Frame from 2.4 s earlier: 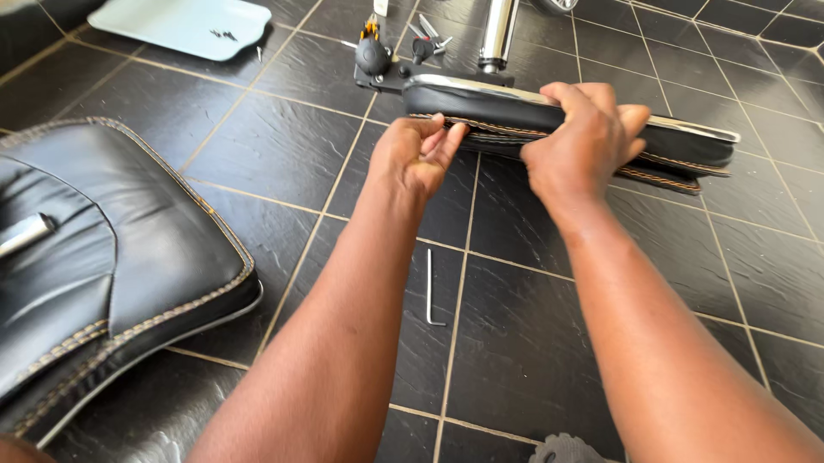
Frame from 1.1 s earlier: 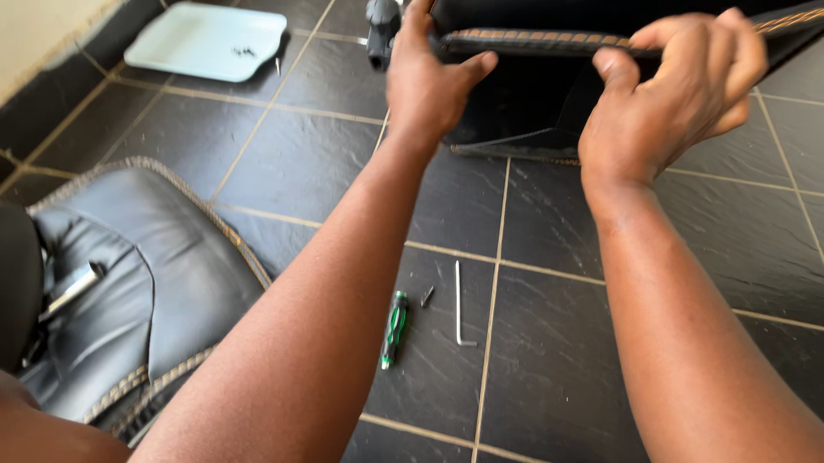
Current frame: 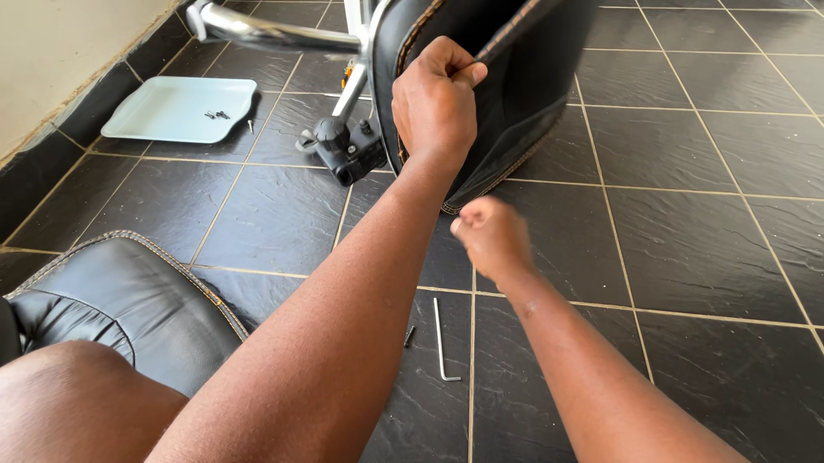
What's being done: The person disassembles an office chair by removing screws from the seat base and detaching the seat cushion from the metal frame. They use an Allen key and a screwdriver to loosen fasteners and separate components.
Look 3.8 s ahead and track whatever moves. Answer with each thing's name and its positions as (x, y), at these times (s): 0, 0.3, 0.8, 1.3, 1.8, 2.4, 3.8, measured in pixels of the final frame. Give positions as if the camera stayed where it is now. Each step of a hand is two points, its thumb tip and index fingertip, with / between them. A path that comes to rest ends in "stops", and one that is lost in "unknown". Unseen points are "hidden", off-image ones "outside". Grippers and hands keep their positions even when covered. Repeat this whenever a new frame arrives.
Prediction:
black office chair seat with chrome wheeled base: (496, 96) (476, 96) (453, 204) stops
green and black screwdriver: (380, 386) (380, 386) (380, 386) (395, 360) (378, 390) (376, 380) (209, 430)
silver Allen key: (440, 341) (440, 341) (440, 341) (440, 341) (405, 351) (371, 329) hidden
small black screw: (409, 336) (409, 336) (409, 336) (409, 336) (409, 336) hidden (218, 406)
left hand: (476, 66)/(464, 73) (458, 96)/(456, 26) (392, 338)/(360, 319) (370, 324)/(376, 334) (375, 350)/(358, 350) (365, 352)/(358, 348) (187, 396)/(189, 384)
right hand: (454, 225)/(464, 216) (426, 296)/(438, 280) (421, 348)/(452, 325) (437, 326)/(456, 317) (422, 325)/(418, 304) (409, 325)/(402, 321) (257, 351)/(252, 347)

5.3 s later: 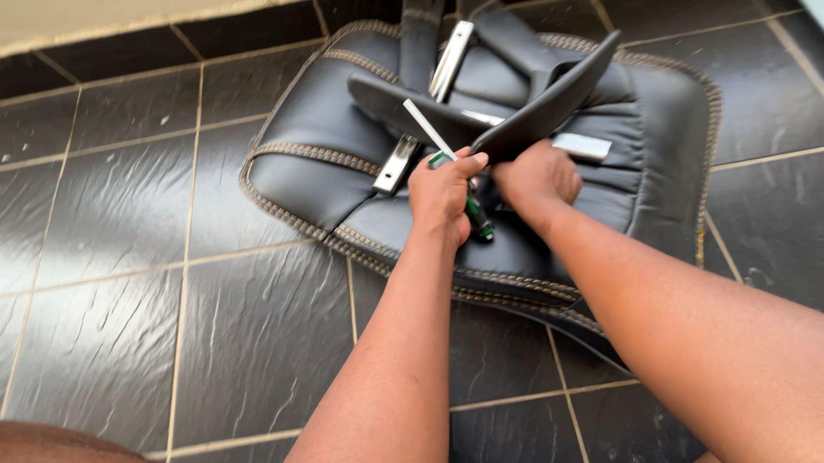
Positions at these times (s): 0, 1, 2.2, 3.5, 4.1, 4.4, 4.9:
green and black screwdriver: (469, 206) (524, 244) hidden hidden hidden hidden hidden
silver Allen key: (431, 132) (490, 198) hidden hidden hidden hidden hidden
black and silver armrest: (541, 103) (559, 271) hidden hidden hidden hidden hidden
left hand: (483, 159)/(468, 151) (533, 195)/(525, 194) unknown
right hand: (494, 164)/(527, 159) (587, 165)/(577, 190) unknown

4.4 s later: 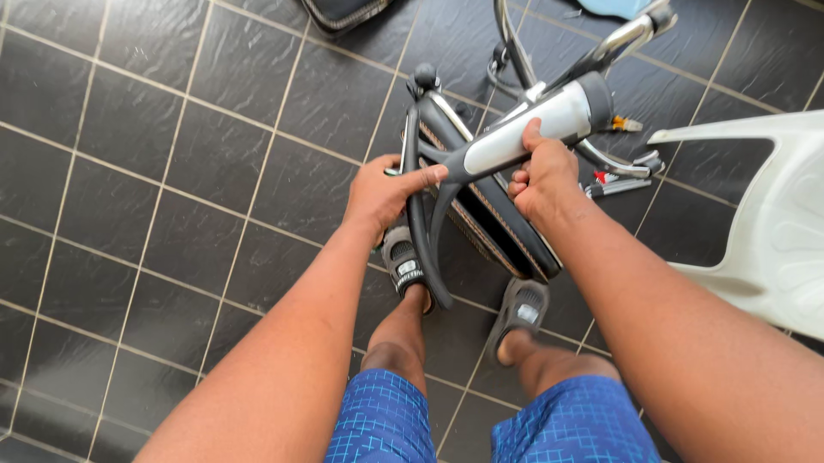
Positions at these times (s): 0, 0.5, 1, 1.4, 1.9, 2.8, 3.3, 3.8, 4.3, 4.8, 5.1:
green and black screwdriver: (396, 236) (400, 239) (421, 245) (418, 259) hidden hidden hidden hidden (456, 171) (462, 169) (476, 149)
silver Allen key: (391, 171) (393, 179) (411, 190) (400, 186) (387, 182) (380, 203) (378, 211) (365, 218) (478, 129) (487, 127) (490, 130)
black and silver armrest: (487, 154) (481, 137) (494, 139) (484, 149) (469, 157) (457, 178) (451, 189) (448, 188) (458, 189) (463, 199) (464, 202)
left hand: (434, 171)/(419, 170) (431, 183)/(424, 172) (445, 191)/(434, 186) (440, 202)/(429, 197) (419, 204)/(398, 214) (409, 222)/(388, 228) (402, 233)/(383, 233) (379, 234)/(371, 228) (478, 155)/(471, 149) (500, 158)/(483, 153) (502, 161)/(481, 153)
right hand: (535, 117)/(531, 143) (598, 48)/(571, 98) (567, 31)/(564, 73) (531, 82)/(541, 90) (522, 99)/(530, 117) (513, 113)/(514, 134) (508, 126)/(510, 155) (502, 135)/(511, 155) (501, 144)/(511, 166) stops

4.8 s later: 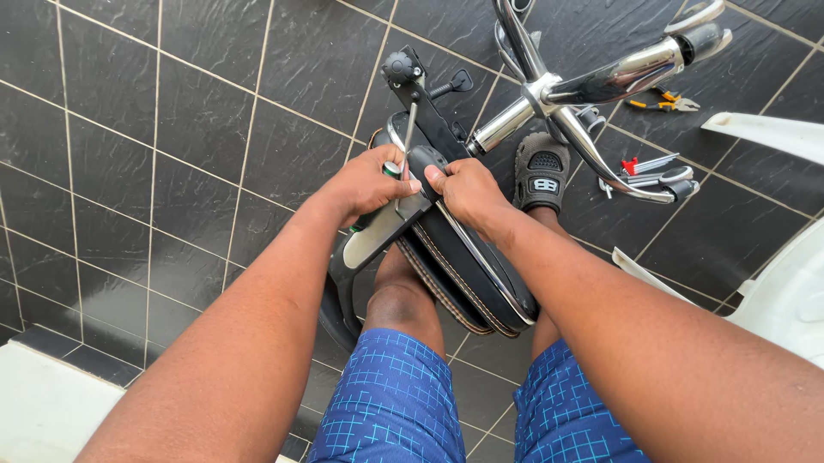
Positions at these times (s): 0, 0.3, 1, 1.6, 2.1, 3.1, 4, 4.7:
green and black screwdriver: (375, 199) (394, 175) (400, 181) (391, 184) (368, 202) (374, 199) stops
silver Allen key: (407, 152) (412, 154) (422, 159) (409, 158) (392, 171) stops
small black screw: hidden hidden hidden hidden (470, 169) hidden (446, 179) (437, 184)
black and silver armrest: (376, 231) (378, 234) (378, 244) (363, 244) (375, 240) (386, 242) stops
left hand: (418, 190)/(403, 180) (421, 192)/(402, 179) (421, 198)/(403, 173) (407, 207)/(413, 148) (401, 218)/(410, 163) (407, 222)/(409, 155) (401, 219)/(405, 162) (404, 218)/(413, 159)
right hand: (428, 170)/(439, 195) (430, 170)/(436, 194) (427, 171)/(438, 196) (421, 180)/(430, 189) (467, 178)/(463, 154) (433, 180)/(428, 170) (452, 169)/(458, 171) (441, 172)/(442, 178)

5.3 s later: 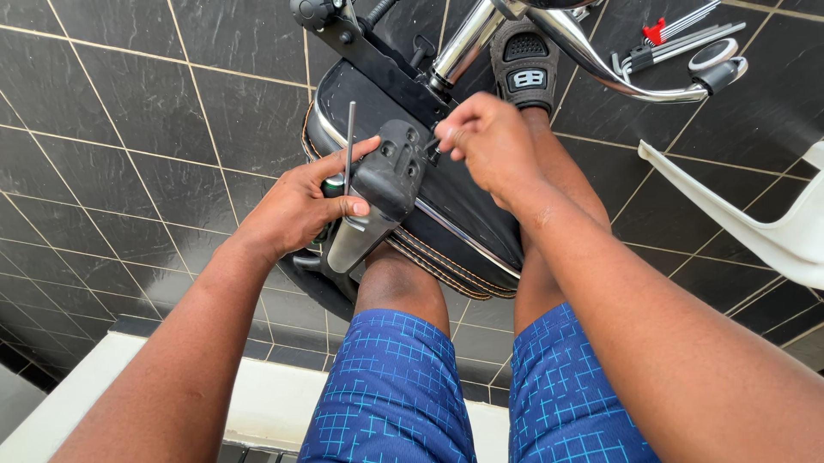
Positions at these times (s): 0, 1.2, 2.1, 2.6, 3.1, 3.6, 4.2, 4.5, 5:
green and black screwdriver: (332, 188) (344, 183) (234, 283) (160, 350) outside outside hidden hidden hidden
silver Allen key: (349, 159) (363, 153) (295, 180) (82, 231) outside hidden hidden hidden hidden
black and silver armrest: (363, 229) (369, 230) (320, 264) (200, 354) outside hidden hidden hidden hidden
left hand: (372, 213)/(378, 138) (385, 214)/(392, 139) (303, 242)/(318, 202) (141, 315)/(168, 252) outside unknown
right hand: (439, 123)/(444, 124) (422, 130)/(428, 129) (380, 141)/(391, 157) (223, 212)/(246, 218) unknown

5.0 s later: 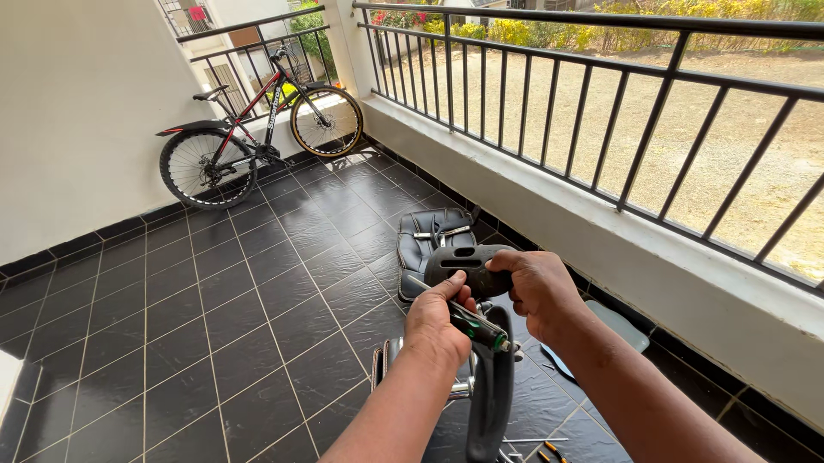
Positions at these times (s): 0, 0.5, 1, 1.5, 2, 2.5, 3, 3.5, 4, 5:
green and black screwdriver: (478, 328) (476, 339) (475, 351) (472, 350) (490, 363) (473, 419) (458, 462) hidden hidden outside
silver Allen key: (483, 322) (463, 317) (461, 322) (457, 319) (474, 329) (473, 376) (479, 431) outside outside outside
black and silver armrest: (487, 309) (476, 317) (464, 303) (453, 294) (465, 305) (481, 358) (498, 411) outside outside outside
left hand: (457, 271)/(452, 279) (460, 274)/(454, 284) (469, 289)/(464, 295) (465, 287)/(463, 291) (481, 297)/(480, 301) (493, 355)/(484, 356) (512, 427)/(500, 414) outside outside outside
right hand: (491, 258)/(503, 270) (477, 267)/(490, 281) (490, 278)/(500, 293) (478, 274)/(506, 277) (506, 292)/(502, 288) (551, 317)/(553, 343) (527, 411)/(531, 440) outside outside outside

